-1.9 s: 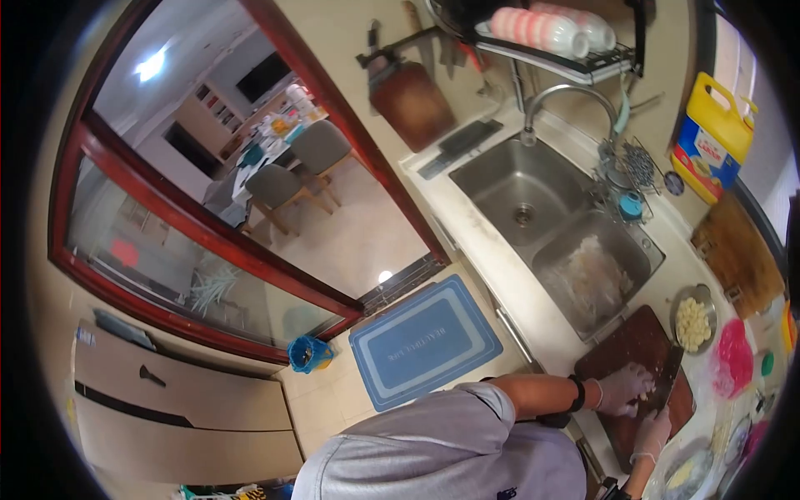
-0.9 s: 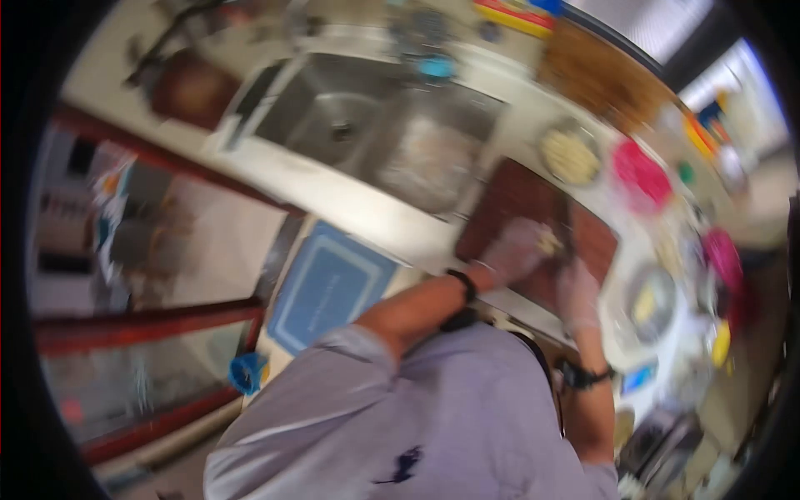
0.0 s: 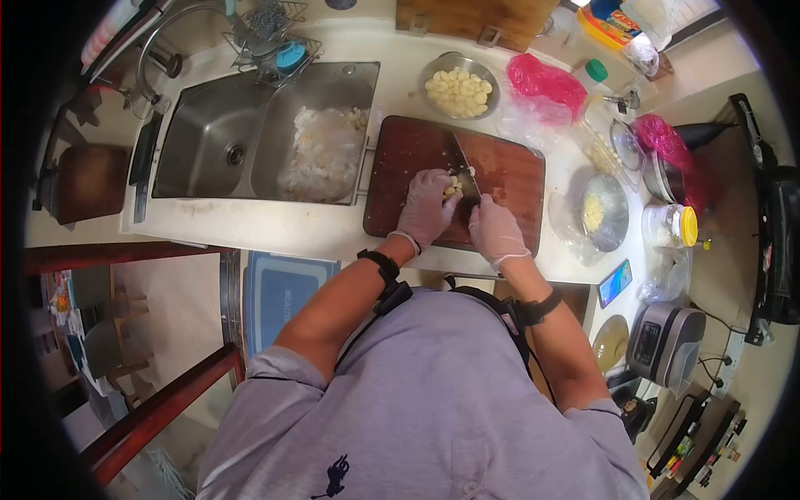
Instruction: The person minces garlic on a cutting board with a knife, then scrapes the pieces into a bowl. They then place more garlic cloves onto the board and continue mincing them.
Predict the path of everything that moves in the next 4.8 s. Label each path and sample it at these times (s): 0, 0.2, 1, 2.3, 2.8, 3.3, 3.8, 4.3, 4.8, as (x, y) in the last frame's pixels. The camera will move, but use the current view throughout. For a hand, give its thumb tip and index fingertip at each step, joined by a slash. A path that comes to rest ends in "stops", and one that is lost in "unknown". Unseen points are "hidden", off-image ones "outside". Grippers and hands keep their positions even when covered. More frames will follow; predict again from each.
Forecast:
left hand: (457, 198)/(451, 181) (457, 197)/(451, 180) (461, 201)/(456, 176) (454, 196)/(451, 181) (454, 196)/(452, 179) (453, 194)/(451, 180) (451, 192)/(446, 179) (454, 194)/(451, 174) (456, 211)/(439, 168)

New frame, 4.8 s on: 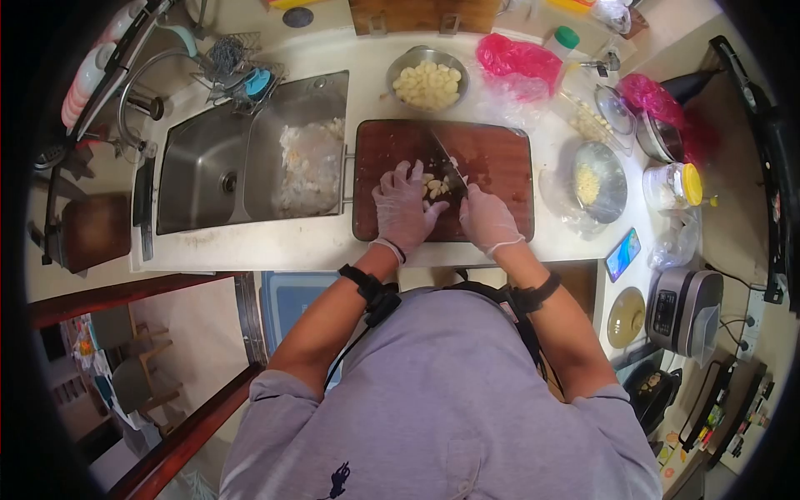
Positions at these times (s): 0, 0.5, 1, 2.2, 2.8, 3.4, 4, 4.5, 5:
left hand: (442, 204)/(417, 164) (440, 191)/(425, 162) (439, 190)/(427, 166) (435, 187)/(427, 170) stops

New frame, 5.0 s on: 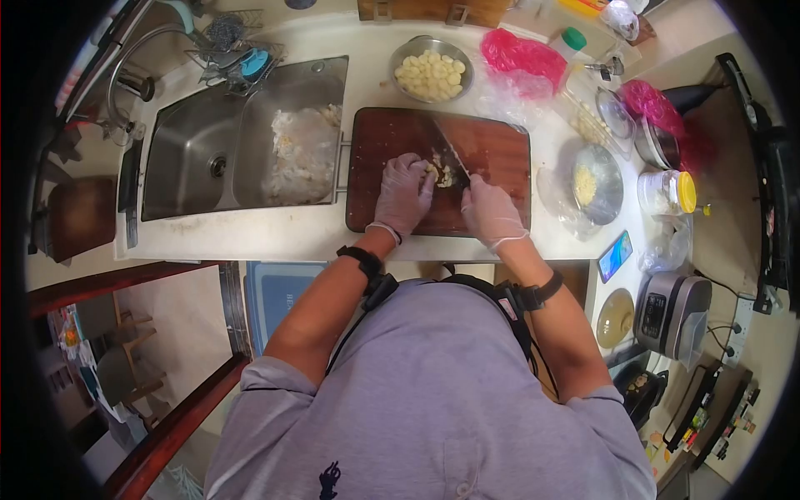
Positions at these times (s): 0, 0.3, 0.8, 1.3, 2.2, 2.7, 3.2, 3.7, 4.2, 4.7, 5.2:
left hand: (431, 178)/(425, 164) (432, 178)/(426, 163) (432, 178)/(426, 163) (431, 178)/(425, 163) (441, 197)/(418, 150) (437, 184)/(417, 150) (441, 187)/(427, 146) (437, 182)/(418, 147) (433, 184)/(407, 149) (424, 187)/(411, 155) (425, 188)/(413, 156)

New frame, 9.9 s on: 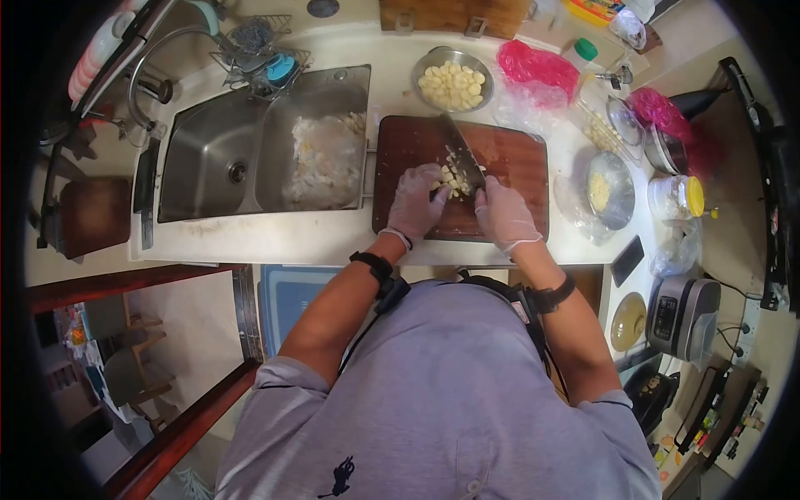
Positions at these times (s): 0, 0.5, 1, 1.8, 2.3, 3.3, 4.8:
left hand: (448, 193)/(441, 177) (447, 191)/(438, 174) (446, 190)/(436, 173) (448, 190)/(436, 169) (435, 197)/(424, 169) (443, 188)/(438, 170) (445, 192)/(442, 175)

